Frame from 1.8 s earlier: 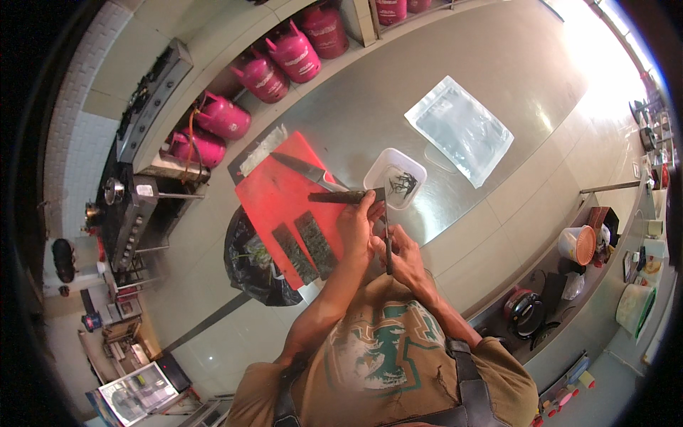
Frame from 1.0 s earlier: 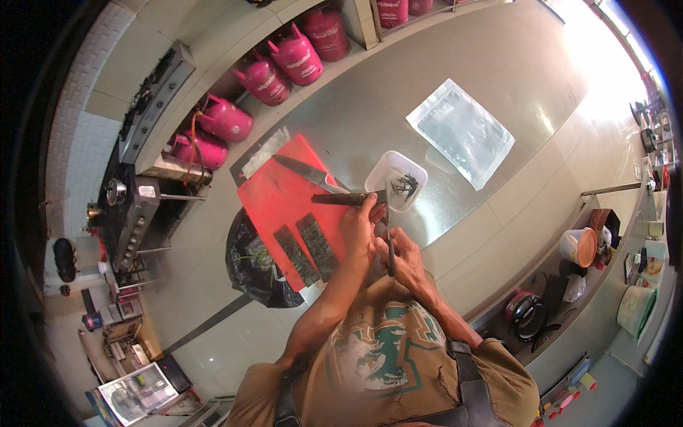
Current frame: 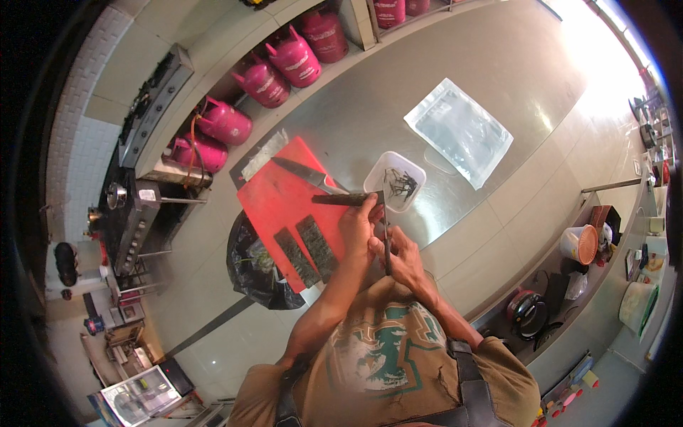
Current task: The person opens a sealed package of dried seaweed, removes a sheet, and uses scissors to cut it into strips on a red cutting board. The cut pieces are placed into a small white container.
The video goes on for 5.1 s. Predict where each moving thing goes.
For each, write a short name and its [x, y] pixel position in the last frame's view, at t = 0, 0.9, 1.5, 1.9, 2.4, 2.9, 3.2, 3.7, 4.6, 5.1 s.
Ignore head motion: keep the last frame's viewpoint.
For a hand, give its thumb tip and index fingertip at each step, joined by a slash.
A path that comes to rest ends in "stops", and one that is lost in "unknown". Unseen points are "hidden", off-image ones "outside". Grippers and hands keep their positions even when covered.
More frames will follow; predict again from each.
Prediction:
black-handled scissors: [386, 227] [386, 228] [388, 225] [387, 228] [386, 226] [424, 193] [427, 188] [391, 234] [390, 229] [391, 224]
folded dark seaweed strip: [348, 200] [348, 199] [351, 197] [348, 195] [349, 196] [357, 210] [362, 205] [352, 201] stops
left hand: [372, 196]/[371, 198] [372, 195]/[371, 197] [376, 195]/[376, 199] [374, 193]/[372, 195] [376, 195]/[374, 197] [383, 208]/[385, 207] [373, 204]/[375, 203] [366, 198]/[368, 199] [370, 198]/[370, 199] [372, 196]/[373, 197]
right hand: [373, 241]/[382, 242] [373, 243]/[383, 245] [375, 241]/[387, 242] [373, 243]/[383, 244] [375, 242]/[386, 244] [394, 212]/[408, 199] [397, 206]/[411, 193] [376, 245]/[387, 242] [378, 242]/[387, 243] [378, 238]/[389, 241]

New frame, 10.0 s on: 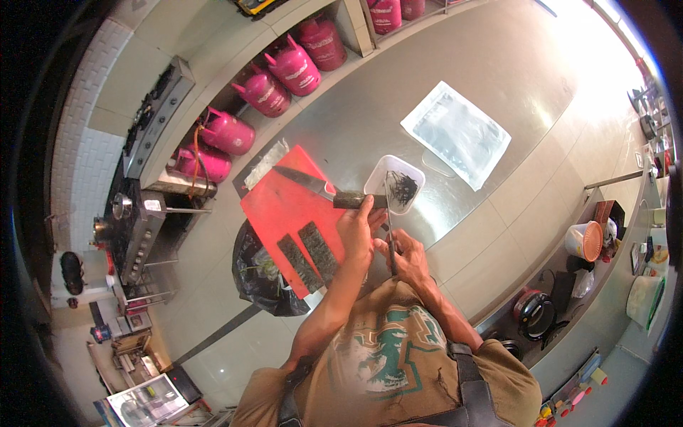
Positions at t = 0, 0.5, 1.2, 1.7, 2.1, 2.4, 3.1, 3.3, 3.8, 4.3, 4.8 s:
black-handled scissors: [391, 227] [388, 231] [390, 227] [388, 230] [390, 226] [387, 231] [387, 230] [387, 230] [386, 228] [389, 230] [419, 211]
right hand: [377, 242]/[389, 247] [376, 244]/[387, 247] [376, 243]/[387, 246] [375, 243]/[388, 245] [377, 243]/[387, 247] [374, 243]/[387, 244] [375, 245]/[387, 247] [375, 244]/[388, 246] [377, 243]/[389, 246] [376, 244]/[391, 245] [388, 229]/[402, 217]

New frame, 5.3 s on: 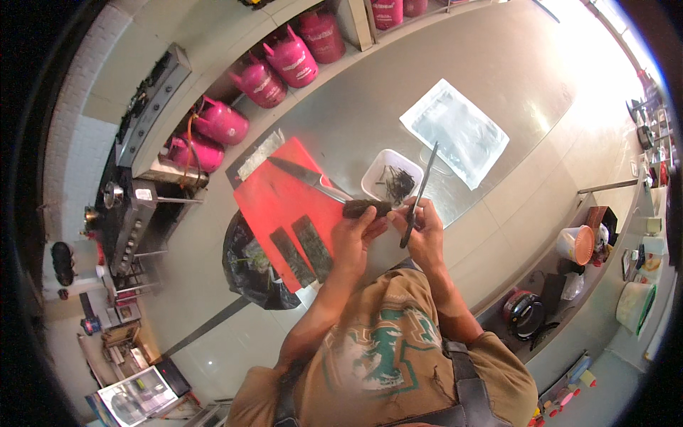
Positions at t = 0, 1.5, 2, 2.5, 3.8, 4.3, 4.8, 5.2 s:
black-handled scissors: [419, 194] [542, 210] hidden hidden hidden hidden hidden [396, 265]
folded dark seaweed strip: [367, 209] [196, 203] hidden hidden hidden [210, 156] [335, 172] [344, 211]
left hand: [370, 211]/[373, 208] [201, 212]/[217, 191] unknown
right hand: [393, 217]/[405, 208] [455, 215]/[502, 174] unknown

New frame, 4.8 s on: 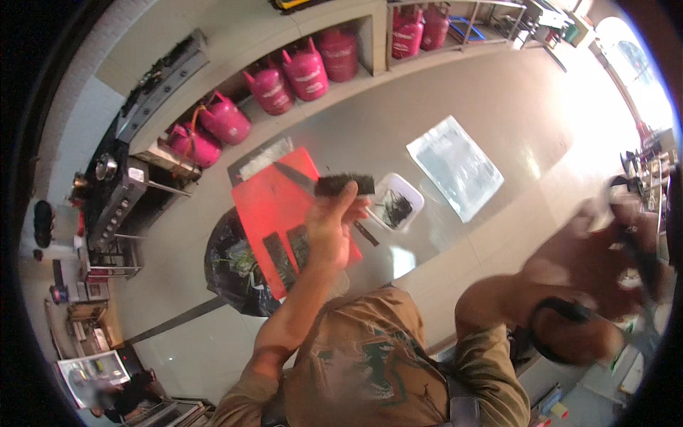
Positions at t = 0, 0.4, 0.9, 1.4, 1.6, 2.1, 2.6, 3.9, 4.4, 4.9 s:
black-handled scissors: [630, 310] [384, 284] [491, 281] hidden hidden hidden [406, 343] [431, 305] [450, 299] [422, 268]
folded dark seaweed strip: [345, 186] [340, 227] [312, 216] hidden hidden hidden [209, 413] [320, 238] [330, 253] [345, 235]
left hand: [348, 188]/[349, 184] [345, 227]/[345, 228] [273, 239]/[290, 239] unknown
right hand: [540, 347]/[596, 270] [371, 286]/[380, 284] [457, 315]/[447, 284] [535, 406]/[493, 426] [512, 421]/outside outside [497, 360]/[473, 377] [464, 352]/[402, 332] [441, 357]/[429, 332] [431, 330]/[405, 298]

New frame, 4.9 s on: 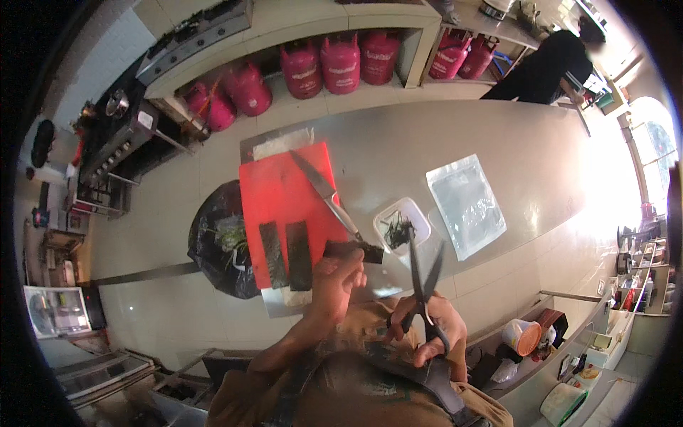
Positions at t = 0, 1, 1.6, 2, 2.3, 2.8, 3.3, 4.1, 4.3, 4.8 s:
black-handled scissors: [422, 305] [417, 326] [416, 326] [404, 271] [428, 236] [405, 272] [384, 268] stops
folded dark seaweed strip: [353, 252] [304, 346] [313, 298] [347, 229] [381, 236] [366, 229] [365, 236] [366, 232] stops
left hand: [357, 254]/[356, 271] [319, 362]/[335, 351] [310, 295]/[328, 292] [349, 228]/[353, 231] [383, 239]/[386, 235] [370, 229]/[369, 226] [371, 238]/[369, 235] [372, 232]/[370, 230] stops
right hand: [416, 365]/[398, 329] [400, 371]/[388, 340] [406, 381]/[392, 350] [385, 281]/[396, 270] [400, 243]/[411, 240] [387, 274]/[396, 267] [372, 274]/[380, 275] stops

